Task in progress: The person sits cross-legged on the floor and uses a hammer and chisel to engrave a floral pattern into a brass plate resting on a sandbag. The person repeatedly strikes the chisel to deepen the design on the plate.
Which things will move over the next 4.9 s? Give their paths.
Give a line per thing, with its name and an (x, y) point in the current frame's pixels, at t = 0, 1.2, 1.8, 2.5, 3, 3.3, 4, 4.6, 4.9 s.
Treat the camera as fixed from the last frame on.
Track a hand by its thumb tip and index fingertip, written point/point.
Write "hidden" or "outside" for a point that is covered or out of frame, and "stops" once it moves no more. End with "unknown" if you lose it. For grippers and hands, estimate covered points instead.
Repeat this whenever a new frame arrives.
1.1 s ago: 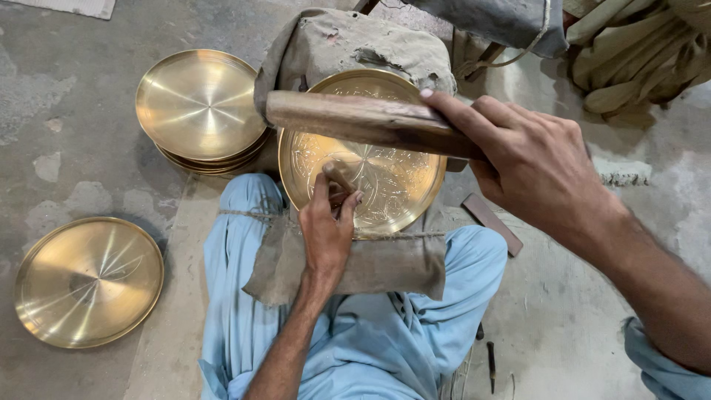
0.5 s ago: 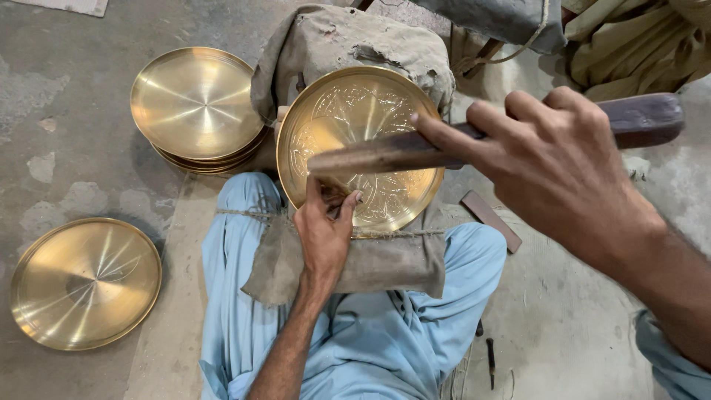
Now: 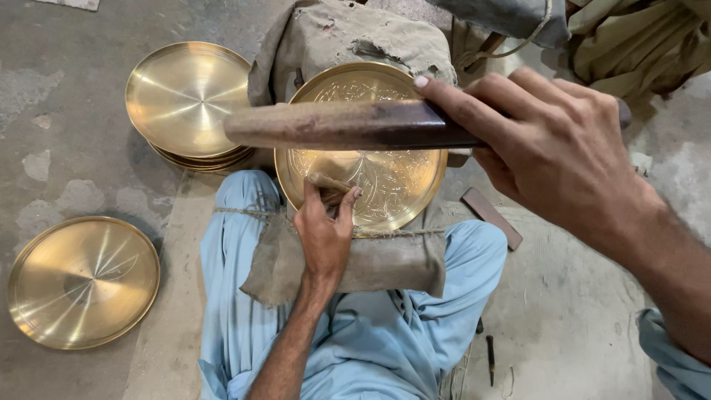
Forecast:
long wooden mallet stick: (428, 123) (447, 125) (476, 140) (462, 156) (500, 222) (480, 197) (423, 139) (456, 161) (449, 167)
small engraving chisel: (330, 186) (345, 177) (366, 181) (383, 180) (404, 201) (358, 171) (352, 181) (372, 178) (383, 182)
left hand: (354, 189)/(338, 178) (357, 189)/(342, 169) (367, 195)/(361, 163) (370, 201)/(380, 169) (378, 202)/(412, 186) (359, 191)/(355, 148) (358, 196)/(348, 164) (365, 197)/(368, 158) (369, 204)/(381, 166)
right hand: (463, 129)/(421, 88) (474, 124)/(426, 95) (491, 140)/(444, 115) (498, 179)/(492, 135) (488, 230)/(513, 204) (479, 234)/(492, 193) (473, 173)/(462, 118) (484, 179)/(464, 142) (487, 189)/(481, 151)

